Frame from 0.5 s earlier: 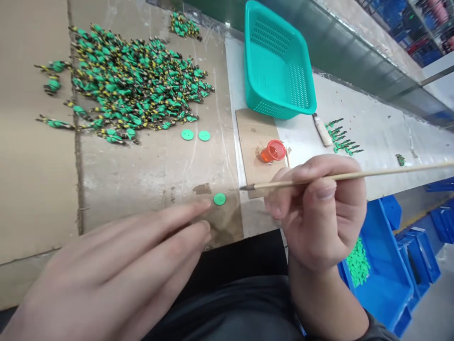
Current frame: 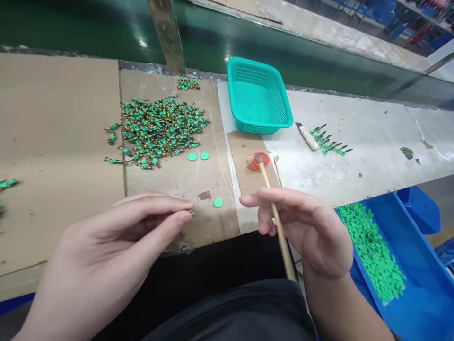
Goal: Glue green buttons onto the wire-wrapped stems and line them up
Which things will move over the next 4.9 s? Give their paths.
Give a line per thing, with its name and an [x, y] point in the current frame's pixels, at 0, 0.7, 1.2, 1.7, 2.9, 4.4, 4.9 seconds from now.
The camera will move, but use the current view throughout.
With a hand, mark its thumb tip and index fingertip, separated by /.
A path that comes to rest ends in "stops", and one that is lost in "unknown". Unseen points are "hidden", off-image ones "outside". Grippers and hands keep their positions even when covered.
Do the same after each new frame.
wooden-handled glue brush: [277, 220] [264, 188] [265, 185] [265, 186] [261, 183] [269, 190] [234, 169]
right hand: [304, 216]/[262, 193] [249, 200]/[248, 195] [252, 198]/[250, 191] [253, 198]/[251, 191] [257, 197]/[249, 194] [292, 201]/[256, 179] [237, 188]/[234, 201]

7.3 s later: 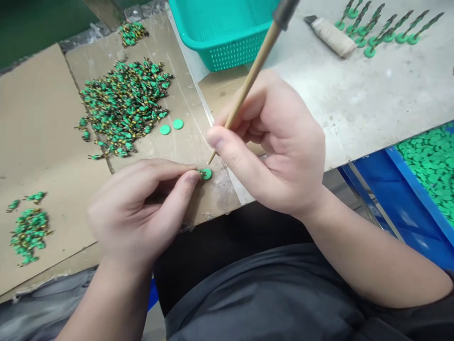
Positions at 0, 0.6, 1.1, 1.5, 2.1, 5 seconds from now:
wooden-handled glue brush: [248, 83] [310, 117] [287, 136] [278, 146] [282, 125] hidden
green and yellow figure stem: [200, 172] [188, 172] hidden hidden outside hidden
left hand: [195, 175]/[196, 179] [176, 173]/[183, 173] unknown
right hand: [213, 130]/[223, 145] [269, 146]/[285, 160] [261, 155]/[270, 166] [260, 157]/[265, 168] [267, 143]/[268, 149] [308, 110]/[271, 126]

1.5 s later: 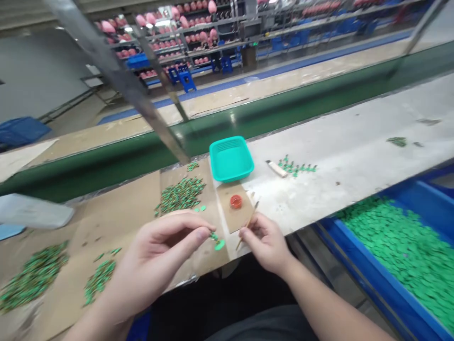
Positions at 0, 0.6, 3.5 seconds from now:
wooden-handled glue brush: [248, 224] [248, 216] [259, 228]
green and yellow figure stem: [214, 236] [275, 153] hidden
left hand: [210, 228]/[213, 240] [281, 148]/[275, 144] unknown
right hand: [238, 231]/[243, 236] [240, 225]/[243, 226] [245, 218]/[235, 223]

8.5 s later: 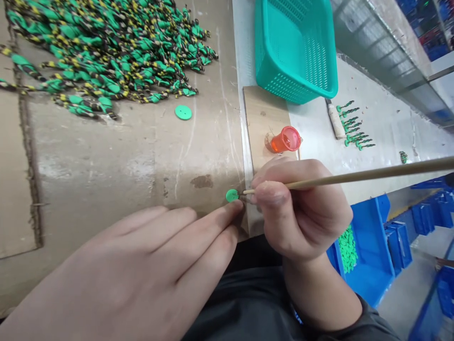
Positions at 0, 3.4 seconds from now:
left hand: [207, 266]/[242, 227] [213, 252]/[220, 230]

